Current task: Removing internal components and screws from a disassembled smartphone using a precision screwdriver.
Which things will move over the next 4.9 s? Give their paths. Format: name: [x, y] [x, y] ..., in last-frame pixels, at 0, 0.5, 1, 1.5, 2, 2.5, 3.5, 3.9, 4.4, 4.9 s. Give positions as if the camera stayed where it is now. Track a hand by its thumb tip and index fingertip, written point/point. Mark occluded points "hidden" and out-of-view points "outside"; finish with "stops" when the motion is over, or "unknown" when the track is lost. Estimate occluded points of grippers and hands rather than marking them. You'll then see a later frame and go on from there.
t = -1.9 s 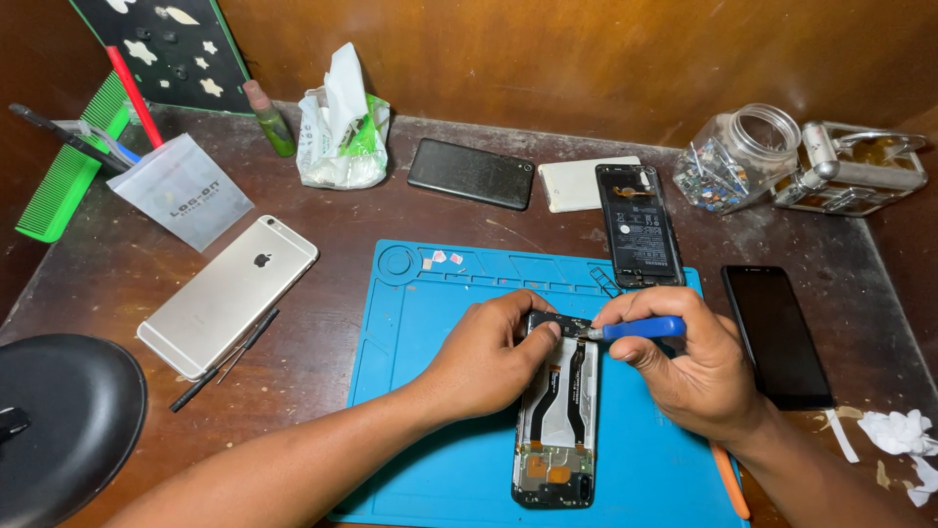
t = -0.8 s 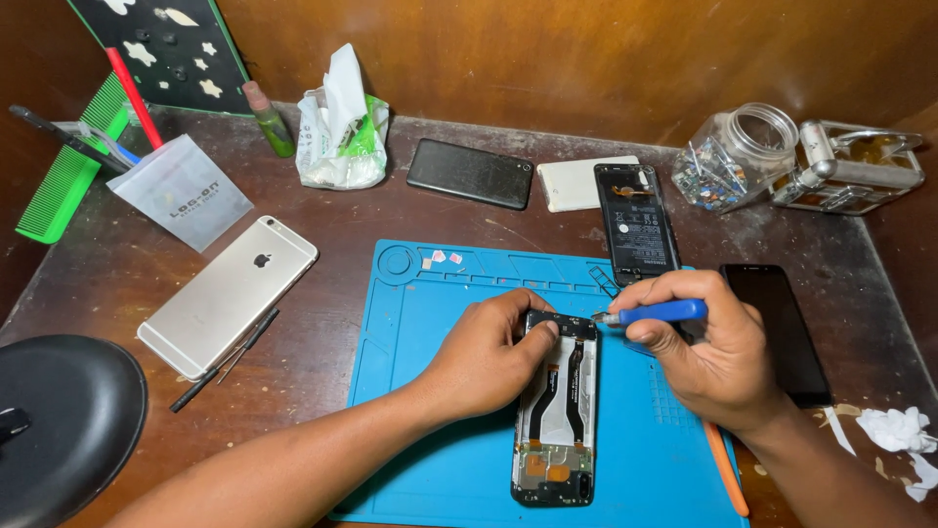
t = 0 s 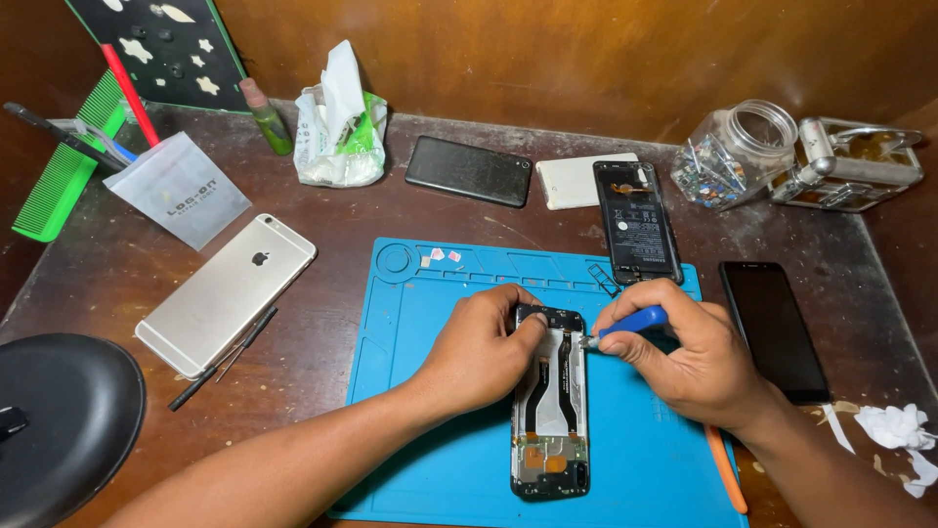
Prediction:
blue precision screwdriver: [629, 324] [637, 323] [668, 312] [657, 326] [656, 316] [665, 309] [664, 311] [653, 325] [661, 320] [669, 315]
small square phone component: hidden hidden [607, 307] [604, 313] [611, 300] [619, 280] hidden hidden hidden hidden
left hand: [539, 316]/[545, 326] [536, 316]/[546, 320] [533, 324]/[529, 341] [535, 326]/[530, 341] [535, 328]/[534, 340] [535, 327]/[533, 340] [537, 328]/[535, 341] [536, 327]/[534, 340] [532, 327]/[541, 337] [531, 325]/[541, 337]
right hand: [607, 342]/[606, 322] [611, 332]/[622, 316] [637, 325]/[660, 311] [630, 339]/[659, 330] [653, 326]/[617, 298] [639, 316]/[623, 283] [634, 301]/[622, 301] [616, 312]/[611, 313] [616, 308]/[598, 308] [626, 299]/[604, 278]

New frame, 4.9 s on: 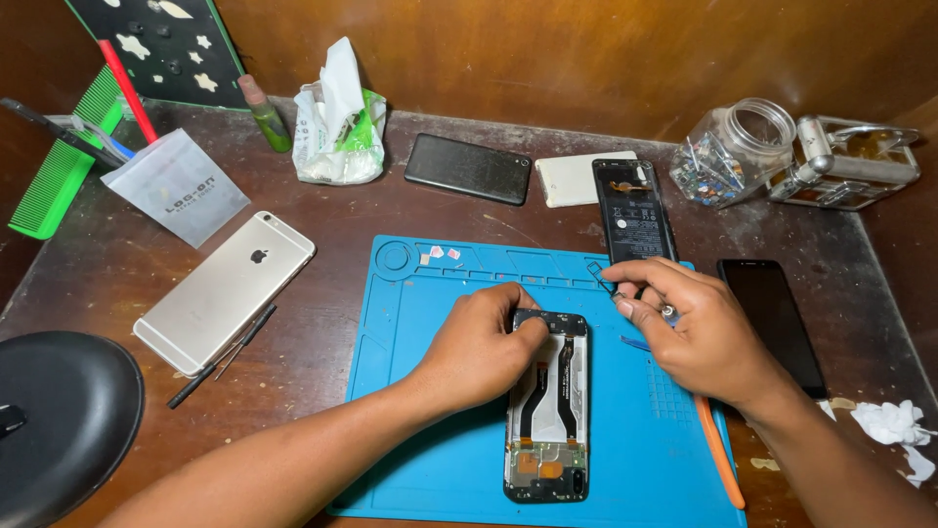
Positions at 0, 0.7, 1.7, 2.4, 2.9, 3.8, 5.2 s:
opened smartphone with exposed flex cables: [547, 406] [532, 371] [527, 364] [533, 367] [533, 370] stops
blue precision screwdriver: [667, 312] hidden [664, 318] [653, 317] [681, 293] [649, 306] [644, 322]
left hand: [530, 322]/[539, 334] [530, 285]/[530, 299] [531, 283]/[527, 302] [540, 288]/[535, 314] [540, 293]/[536, 315] [543, 295]/[542, 308] [544, 300]/[538, 313]
right hand: [625, 296]/[603, 275] [633, 328]/[638, 301] [654, 325]/[649, 305] [619, 327]/[628, 307] [656, 304]/[673, 284] [644, 316]/[638, 290] [606, 326]/[644, 318]

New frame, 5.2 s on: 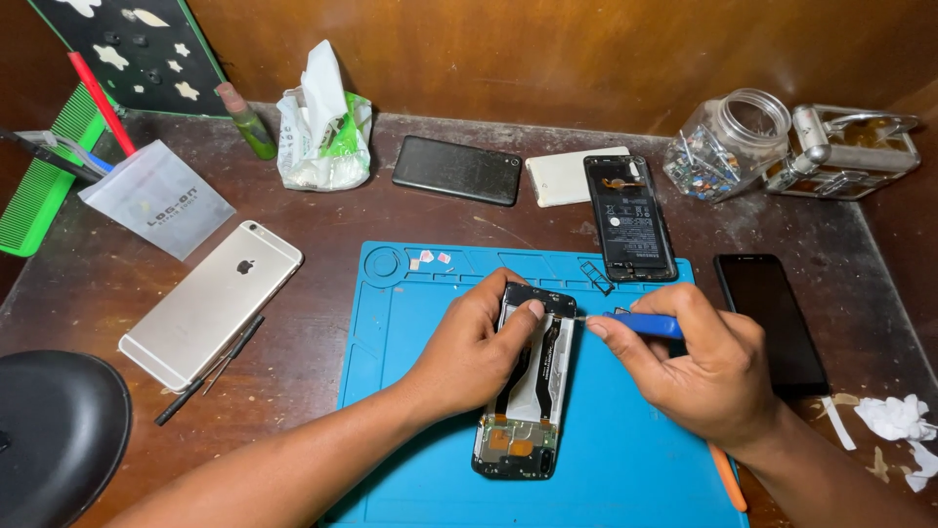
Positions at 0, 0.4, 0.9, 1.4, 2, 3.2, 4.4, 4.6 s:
right hand: [599, 328]/[637, 319] [605, 336]/[631, 308] [611, 333]/[619, 319] [629, 336]/[627, 311] [630, 358]/[633, 315] [640, 327]/[644, 322] [638, 344]/[637, 317] [649, 327]/[650, 317]

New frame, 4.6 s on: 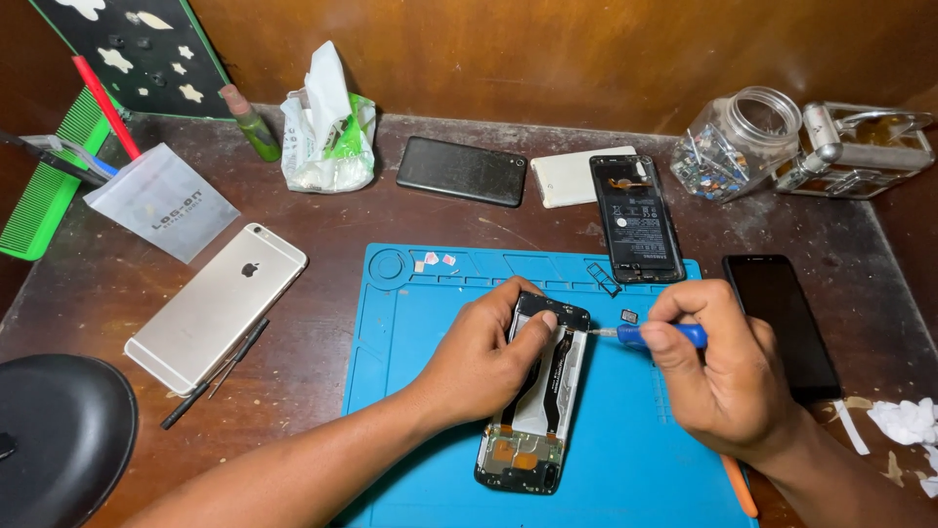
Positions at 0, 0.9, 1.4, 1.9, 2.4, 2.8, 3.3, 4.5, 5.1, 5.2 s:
right hand: [658, 331]/[658, 320] [648, 342]/[653, 298] [652, 334]/[651, 317] [641, 339]/[642, 309] [650, 330]/[648, 307] [654, 327]/[653, 320] [645, 334]/[652, 305] [645, 325]/[651, 291] [634, 343]/[645, 301] [637, 355]/[644, 303]

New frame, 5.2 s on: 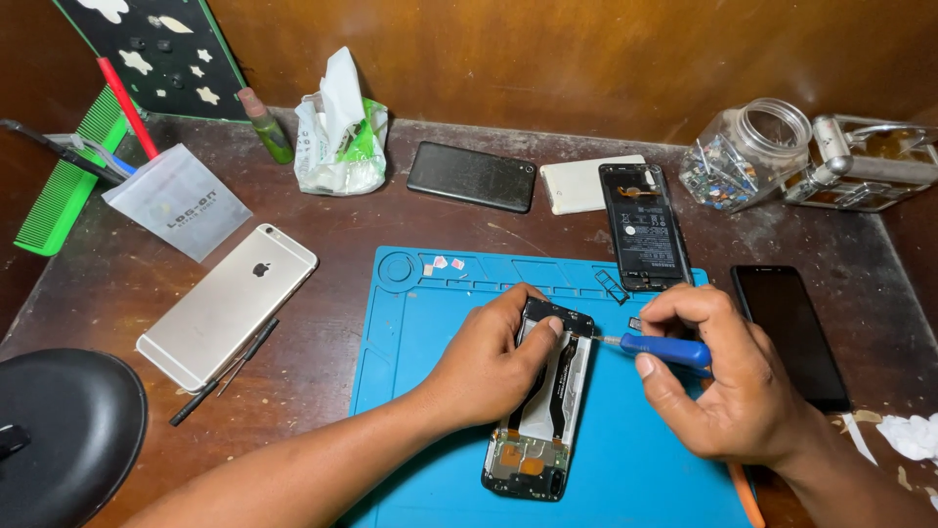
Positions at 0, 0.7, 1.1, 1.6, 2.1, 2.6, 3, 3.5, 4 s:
blue precision screwdriver: [658, 348] [668, 327] [673, 334] [671, 331] [668, 327] [666, 324] [669, 329] [675, 317] [667, 348]
right hand: [645, 363]/[654, 310] [650, 335]/[668, 310] [656, 333]/[683, 330] [643, 352]/[616, 311] [659, 350]/[607, 300] [663, 333]/[633, 295] [665, 338]/[650, 318] [670, 325]/[637, 299] [661, 305]/[650, 300]

